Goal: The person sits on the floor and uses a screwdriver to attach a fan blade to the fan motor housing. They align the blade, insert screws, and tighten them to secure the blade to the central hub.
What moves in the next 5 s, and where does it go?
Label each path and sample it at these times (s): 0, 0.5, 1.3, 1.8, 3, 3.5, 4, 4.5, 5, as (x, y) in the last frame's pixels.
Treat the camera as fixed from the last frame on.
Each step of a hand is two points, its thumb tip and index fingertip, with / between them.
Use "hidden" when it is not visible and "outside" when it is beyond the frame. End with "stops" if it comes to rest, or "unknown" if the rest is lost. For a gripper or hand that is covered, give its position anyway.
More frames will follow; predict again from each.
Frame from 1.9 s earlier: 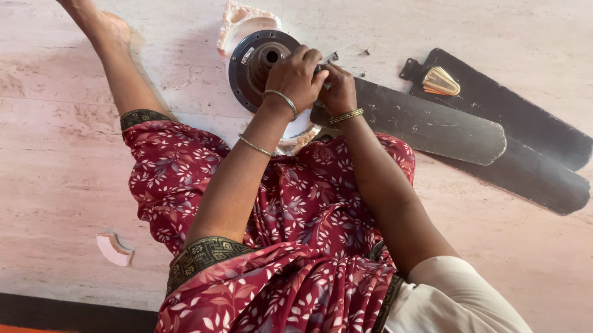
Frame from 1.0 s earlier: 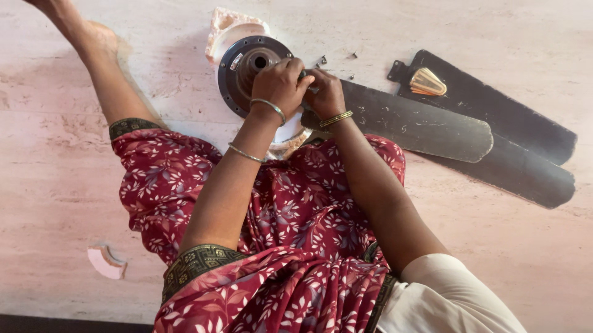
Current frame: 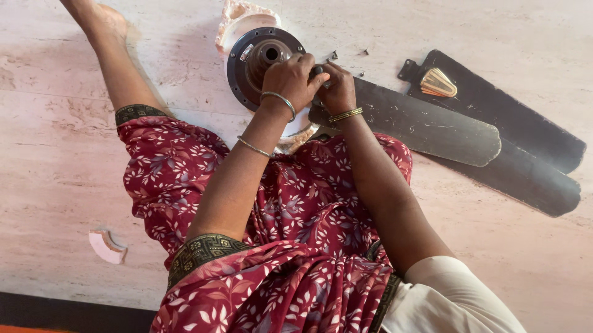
black-handled screwdriver: (318, 71) (317, 68) (314, 67) (316, 71) (312, 59) (316, 60) stops
left hand: (326, 77)/(307, 69) (324, 69)/(310, 65) (327, 74)/(309, 65) (328, 79)/(312, 69) (321, 63)/(304, 59) (320, 64)/(310, 57) (318, 66)/(317, 50) (319, 67)/(321, 52) (319, 67)/(317, 56)

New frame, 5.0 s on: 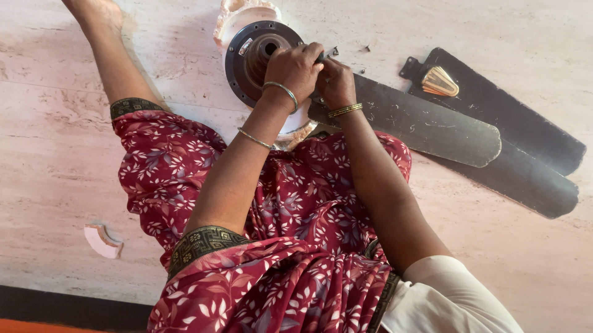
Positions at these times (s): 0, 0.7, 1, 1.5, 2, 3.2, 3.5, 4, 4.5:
black-handled screwdriver: (320, 58) hidden hidden hidden (290, 59) (226, 130) (218, 140) stops
dark fan blade: (413, 122) (412, 123) (414, 121) (414, 119) (411, 117) (406, 129) (414, 140) (473, 181) (497, 173)
left hand: (320, 64)/(319, 52) (327, 69)/(327, 55) (324, 68)/(327, 55) (319, 61)/(324, 47) (292, 60)/(291, 43) (217, 131)/(211, 118) (203, 139)/(200, 130) (204, 134)/(200, 126) (204, 134)/(199, 126)
right hand: (317, 72)/(317, 68) (314, 72)/(315, 62) (313, 72)/(319, 72) (315, 71)/(316, 61) (305, 83)/(310, 76) (343, 80)/(352, 75) (359, 100)/(365, 89) (472, 127)/(482, 115) (470, 115)/(473, 104)

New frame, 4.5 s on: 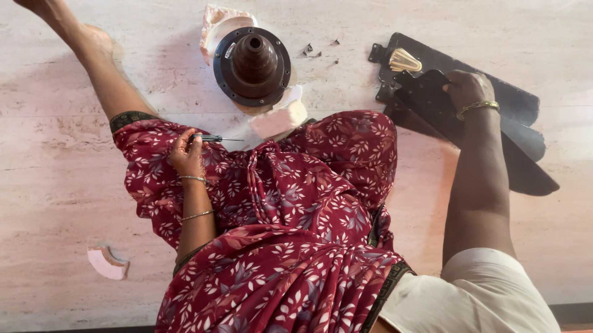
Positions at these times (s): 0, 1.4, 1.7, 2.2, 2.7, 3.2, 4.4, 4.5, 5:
black-handled screwdriver: (213, 139) (224, 138) (224, 142) (228, 144) (228, 142) (224, 140) (229, 115) (233, 105) (252, 125)
dark fan blade: (477, 131) (457, 121) stops
round dark fan motor housing: (252, 67) (252, 67) (252, 67) (252, 67) (252, 67) (252, 67) (268, 67) (269, 66) (280, 74)
notched foam packing block: (279, 119) (279, 119) (264, 126) (275, 119) (270, 124) (304, 46) outside stops
thin curved white foam piece: (291, 96) (291, 96) (291, 96) (275, 106) (260, 115) (298, 12) outside stops
left hand: (198, 136)/(192, 130) (214, 137)/(207, 128) (215, 140)/(209, 130) (218, 140)/(212, 132) (219, 139)/(213, 131) (206, 134)/(202, 127) (235, 104)/(233, 103) (237, 94)/(236, 93) (250, 89)/(256, 94)
right hand: (445, 87)/(446, 77) (320, 98)/(320, 83) (269, 145)/(260, 107) (288, 134)/(287, 103) (284, 138)/(280, 108) (305, 58)/(318, 37) (287, 31)/(290, 32) (289, 30)/(290, 30) (303, 44)/(306, 41)

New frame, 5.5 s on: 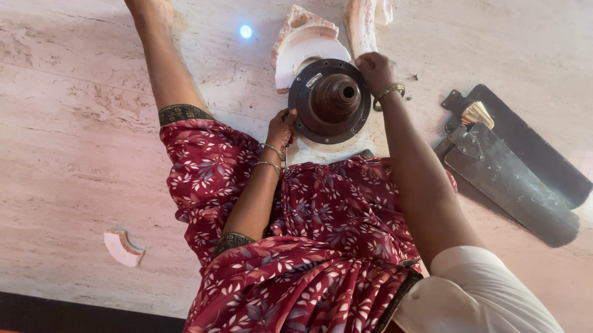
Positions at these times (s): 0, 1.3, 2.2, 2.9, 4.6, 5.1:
black-handled screwdriver: (286, 141) (271, 138) (249, 148) (245, 153) (247, 151) (245, 135)
notched foam packing block: (360, 27) (321, 30) (294, 79) (294, 79) (294, 79) (277, 12)
large curved foam packing piece: (306, 43) (294, 16) hidden hidden (284, 9) (284, 9)
left hand: (295, 110)/(297, 111) (277, 110)/(274, 110) (242, 123)/(238, 115) (235, 128)/(233, 123) (248, 127)/(246, 121) (249, 118)/(249, 113)
right hand: (356, 61)/(359, 58) (338, 34)/(342, 20) (459, 150)/(472, 142) (425, 192)/(452, 163) unknown

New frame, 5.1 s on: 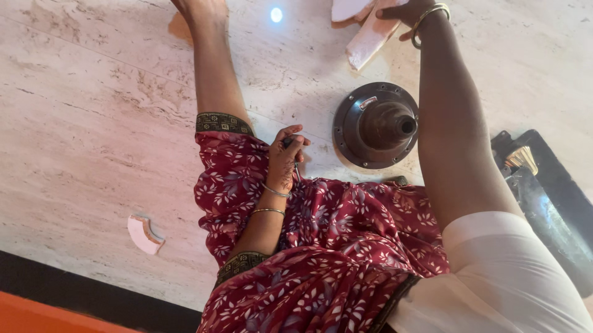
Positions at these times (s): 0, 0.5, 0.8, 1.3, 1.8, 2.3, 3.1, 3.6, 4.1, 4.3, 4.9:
black-handled screwdriver: (294, 153) (293, 148) (292, 148) (292, 150) (295, 146) (298, 160) (286, 173) (286, 180) (305, 172) (300, 167) (297, 161)
dark fan blade: (551, 231) (551, 231) (551, 231) (551, 231) (551, 231) (551, 231) (551, 231) (535, 222) (510, 227) (510, 215) (485, 186)
notched foam packing block: (372, 37) (164, 184) (76, 245) stops
left hand: (302, 136)/(301, 128) (304, 134)/(303, 126) (303, 135)/(303, 127) (304, 139)/(303, 131) (306, 139)/(305, 130) (307, 146)/(306, 138) (287, 149)/(285, 144) (291, 158)/(288, 153) (316, 156)/(313, 148) (314, 154)/(311, 147) (311, 156)/(308, 144)

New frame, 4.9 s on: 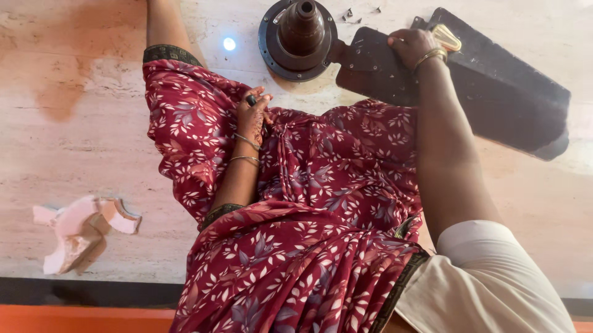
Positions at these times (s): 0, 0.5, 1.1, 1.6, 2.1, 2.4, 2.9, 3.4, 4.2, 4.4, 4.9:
black-handled screwdriver: (256, 107) (258, 109) (253, 80) (259, 87) (255, 86) (254, 88) (252, 89) (250, 88) (292, 107) (291, 128) (238, 83)
dark fan blade: (449, 93) (409, 96) (405, 98) (401, 93) (405, 98) (420, 86) (418, 81) (416, 83) (407, 71) stops
round dark fan motor housing: (298, 39) (298, 39) (285, 37) (280, 35) (281, 38) (286, 32) stops
left hand: (267, 97)/(263, 89) (262, 91)/(261, 85) (264, 72)/(261, 73) (272, 80)/(271, 84) (266, 78)/(264, 83) (264, 78)/(265, 82) (261, 79)/(264, 84) (260, 79)/(262, 84) (286, 119)/(283, 117) (280, 135)/(277, 130) (254, 79)/(256, 76)
right hand: (389, 39)/(392, 38) (375, 56)/(377, 53) (333, 46)/(333, 37) (328, 33)/(325, 27) (374, 68)/(373, 59) (383, 51)/(380, 44) (379, 43)/(375, 39) (373, 47)/(371, 41) (308, 128)/(308, 129) (306, 132)/(308, 133) (310, 68)/(315, 61)

